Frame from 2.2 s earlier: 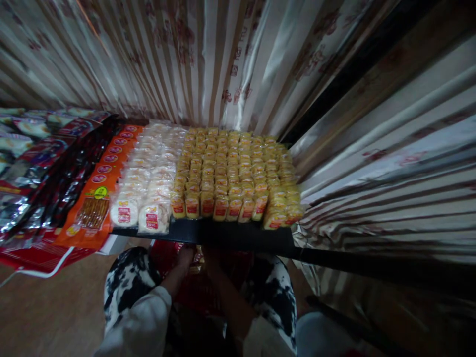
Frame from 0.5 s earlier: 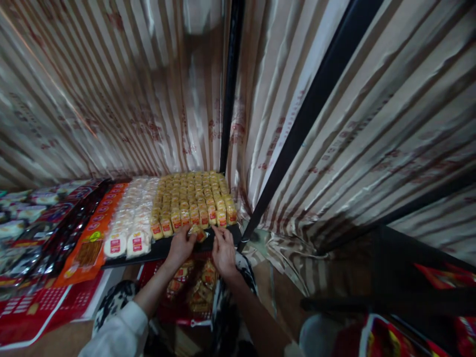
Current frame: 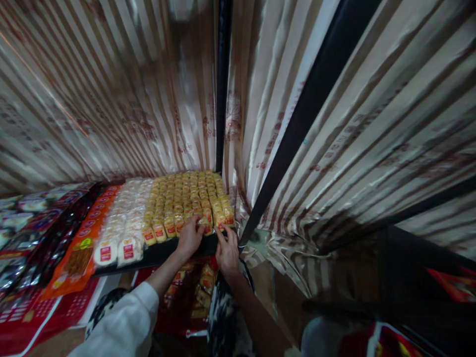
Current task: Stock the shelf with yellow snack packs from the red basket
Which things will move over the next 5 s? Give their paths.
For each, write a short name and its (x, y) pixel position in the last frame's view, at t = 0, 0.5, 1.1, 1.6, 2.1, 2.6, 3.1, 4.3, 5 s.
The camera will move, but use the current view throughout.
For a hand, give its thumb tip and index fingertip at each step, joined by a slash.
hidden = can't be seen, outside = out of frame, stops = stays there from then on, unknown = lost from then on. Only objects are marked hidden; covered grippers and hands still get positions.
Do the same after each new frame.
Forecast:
left hand: (203, 225)/(204, 218) (206, 220)/(208, 211) (209, 241)/(214, 230) (211, 235)/(213, 225) stops
right hand: (223, 242)/(215, 227) (222, 244)/(213, 227) (219, 241)/(213, 228) (216, 238)/(218, 224) (214, 238)/(217, 224) (216, 238)/(218, 225) (218, 239)/(217, 229) (171, 272)/(171, 274) unknown

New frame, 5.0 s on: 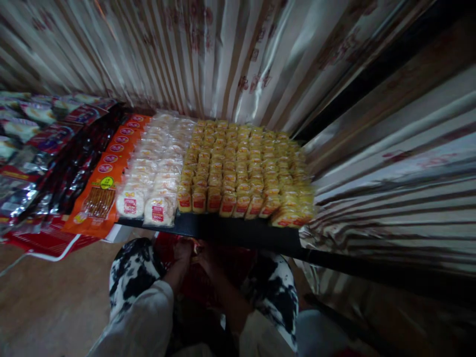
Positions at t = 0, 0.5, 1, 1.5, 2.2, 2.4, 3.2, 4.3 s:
yellow snack pack with red label: (197, 249) (199, 249) (236, 242) (253, 204) (255, 205) (251, 211) (251, 207) (252, 207)

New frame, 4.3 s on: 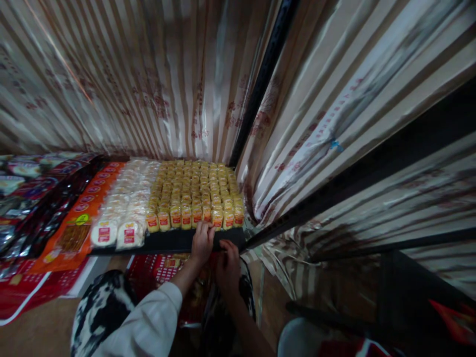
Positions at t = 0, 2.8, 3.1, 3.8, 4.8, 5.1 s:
yellow snack pack with red label: hidden (169, 274) (180, 254) (196, 214) (205, 219) (206, 217)
left hand: (212, 227)/(213, 228) (165, 280)/(159, 275) (175, 260)/(173, 247) (204, 222)/(204, 214) (206, 225)/(205, 222) (207, 221)/(206, 219)
right hand: (224, 251)/(219, 242) (176, 277)/(178, 274) (192, 270)/(193, 262) (221, 242)/(217, 225) stops

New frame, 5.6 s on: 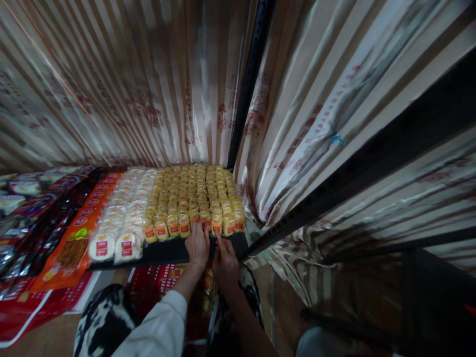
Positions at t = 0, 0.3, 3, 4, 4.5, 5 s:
yellow snack pack with red label: hidden hidden (176, 280) (196, 222) (204, 227) (206, 227)
left hand: (206, 227)/(205, 223) (206, 226)/(205, 223) (167, 285)/(168, 275) (200, 231)/(201, 222) (203, 233)/(200, 229) (205, 232)/(202, 234)
right hand: (220, 250)/(216, 231) (220, 249)/(217, 232) (179, 289)/(175, 278) (218, 249)/(215, 234) stops

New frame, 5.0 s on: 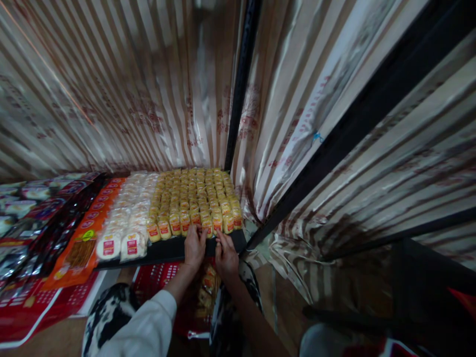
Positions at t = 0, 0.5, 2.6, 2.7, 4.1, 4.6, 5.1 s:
yellow snack pack with red label: hidden hidden (183, 279) (183, 279) (178, 290) (181, 288) (184, 253)
right hand: (221, 244)/(216, 229) (220, 243)/(216, 229) (178, 285)/(179, 289) unknown

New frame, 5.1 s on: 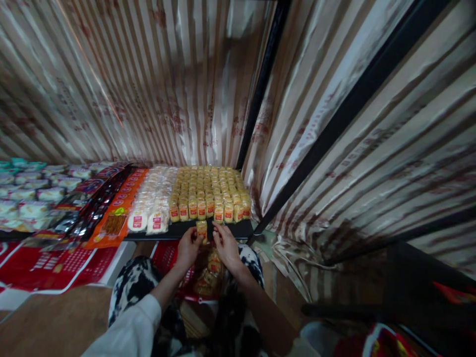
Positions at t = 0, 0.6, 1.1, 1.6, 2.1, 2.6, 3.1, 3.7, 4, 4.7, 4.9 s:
yellow snack pack with red label: (202, 231) (208, 213) (210, 213) (211, 211) (212, 209) (212, 208) stops
left hand: (201, 236)/(200, 231) (208, 216)/(205, 212) (210, 215)/(209, 219) (210, 216)/(210, 218) (212, 221)/(214, 212) (212, 222)/(213, 210) (211, 220)/(213, 208) (211, 219)/(213, 207) (209, 222)/(213, 209) (201, 217)/(206, 209) (202, 216)/(206, 207)
right hand: (215, 233)/(211, 222) (222, 230)/(217, 217) (223, 228)/(218, 216) (223, 227)/(218, 215) (223, 227)/(218, 216) (223, 227)/(218, 216) (223, 227)/(218, 216) (223, 226)/(218, 216) (223, 229)/(218, 219) (206, 224)/(206, 210) (207, 222)/(207, 209)

